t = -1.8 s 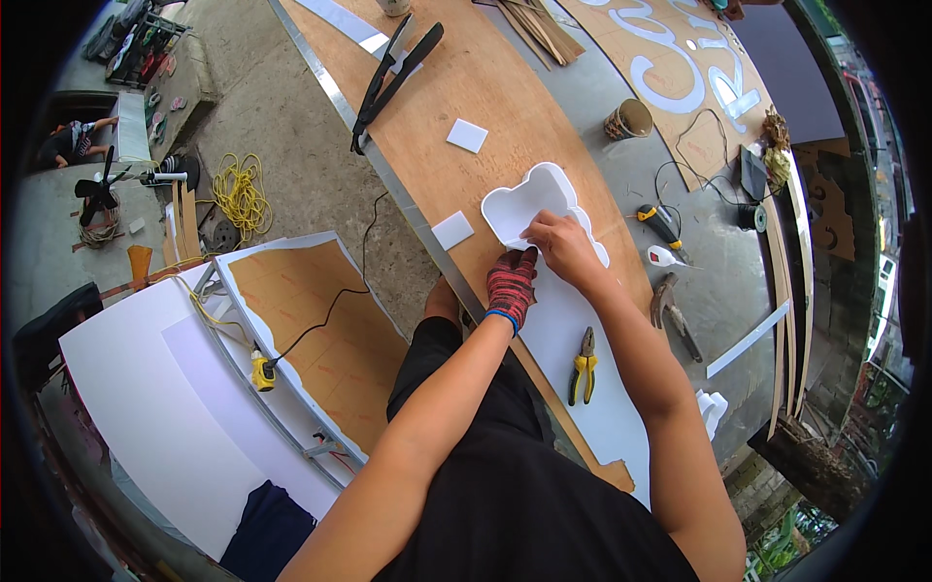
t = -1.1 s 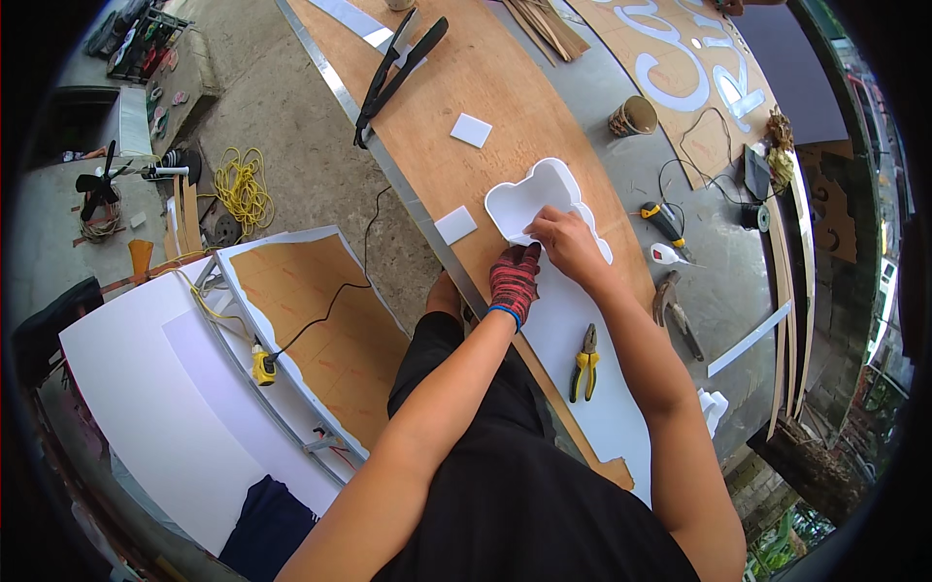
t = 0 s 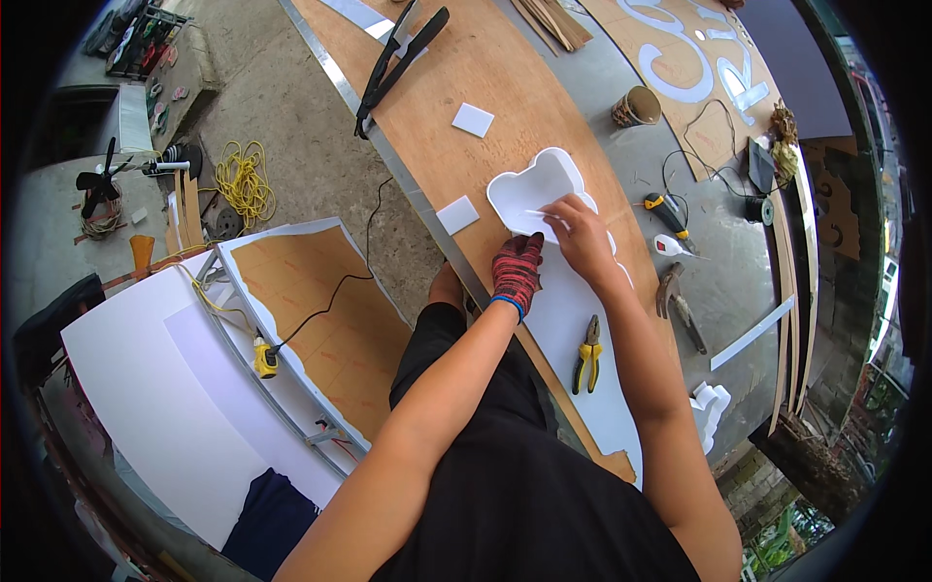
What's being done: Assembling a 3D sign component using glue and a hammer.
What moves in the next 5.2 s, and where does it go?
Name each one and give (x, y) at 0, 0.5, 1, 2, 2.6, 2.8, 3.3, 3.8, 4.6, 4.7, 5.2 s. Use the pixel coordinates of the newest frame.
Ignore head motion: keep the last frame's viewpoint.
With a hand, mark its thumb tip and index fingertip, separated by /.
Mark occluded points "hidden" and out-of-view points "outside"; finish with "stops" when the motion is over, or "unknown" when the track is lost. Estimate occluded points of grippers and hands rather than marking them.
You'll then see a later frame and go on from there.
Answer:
small white square plastic piece: (540, 214) (566, 298) (556, 302) stops
small white glue bottle with red label: (668, 246) (668, 246) (668, 246) (676, 246) (587, 219) (573, 220) (570, 214) hidden hidden hidden hidden
left hand: (539, 236)/(537, 239) (539, 232)/(536, 239) (527, 250)/(525, 255) (452, 255)/(448, 242) (461, 240)/(453, 235) (479, 229)/(466, 228) stops
right hand: (551, 221)/(545, 215) (576, 303)/(578, 296) (582, 304)/(585, 294) (663, 246)/(675, 233) (591, 237)/(585, 212) (579, 236)/(570, 214) (576, 224)/(563, 210) (571, 227)/(557, 213) (570, 227)/(557, 214) (570, 226)/(557, 214) (564, 220)/(557, 214)

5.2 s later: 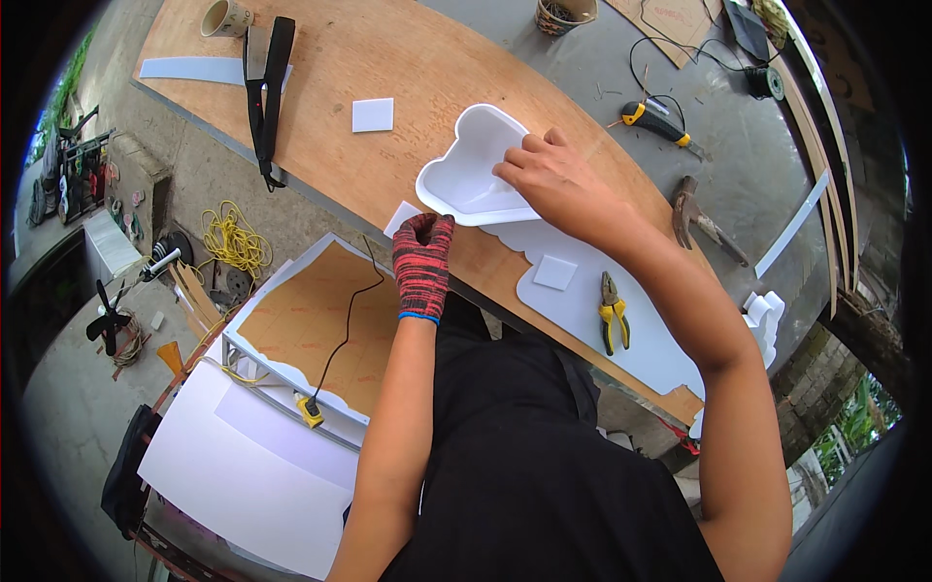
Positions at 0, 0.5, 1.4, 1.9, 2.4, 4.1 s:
small white square plastic piece: (553, 272) (553, 272) (551, 275) (513, 243) (476, 221) hidden
small white glue bottle with red label: hidden (603, 134) (651, 163) stops
left hand: (449, 218)/(432, 220) (451, 215)/(434, 216) (460, 202)/(438, 201) (462, 198)/(441, 196) (464, 199)/(450, 198) (469, 200)/(452, 197)
right hand: (525, 183)/(515, 179) (609, 152)/(595, 114) (570, 271)/(579, 248) (539, 237)/(532, 230) (504, 206)/(489, 205) unknown

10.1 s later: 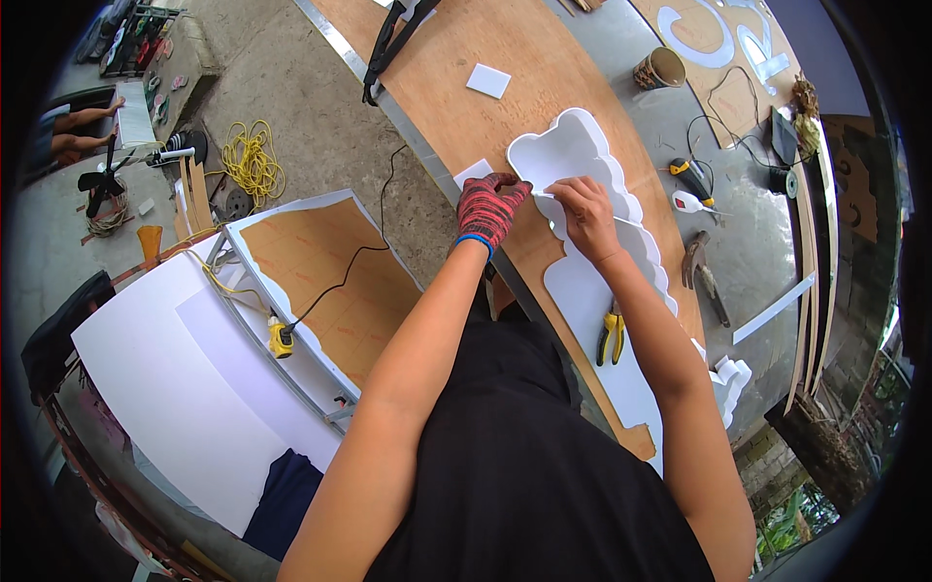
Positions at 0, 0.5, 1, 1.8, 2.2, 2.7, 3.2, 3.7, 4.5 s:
small white square plastic piece: (543, 194) (542, 194) (545, 195) (543, 194) (544, 194) (543, 193) (545, 195) (580, 211) (567, 272)
right hand: (563, 200)/(551, 193) (564, 199)/(551, 193) (564, 198)/(551, 193) (563, 199)/(551, 193) (564, 199)/(552, 193) (564, 198)/(552, 193) (562, 197)/(552, 190) (594, 223)/(589, 212) (568, 226)/(574, 201)

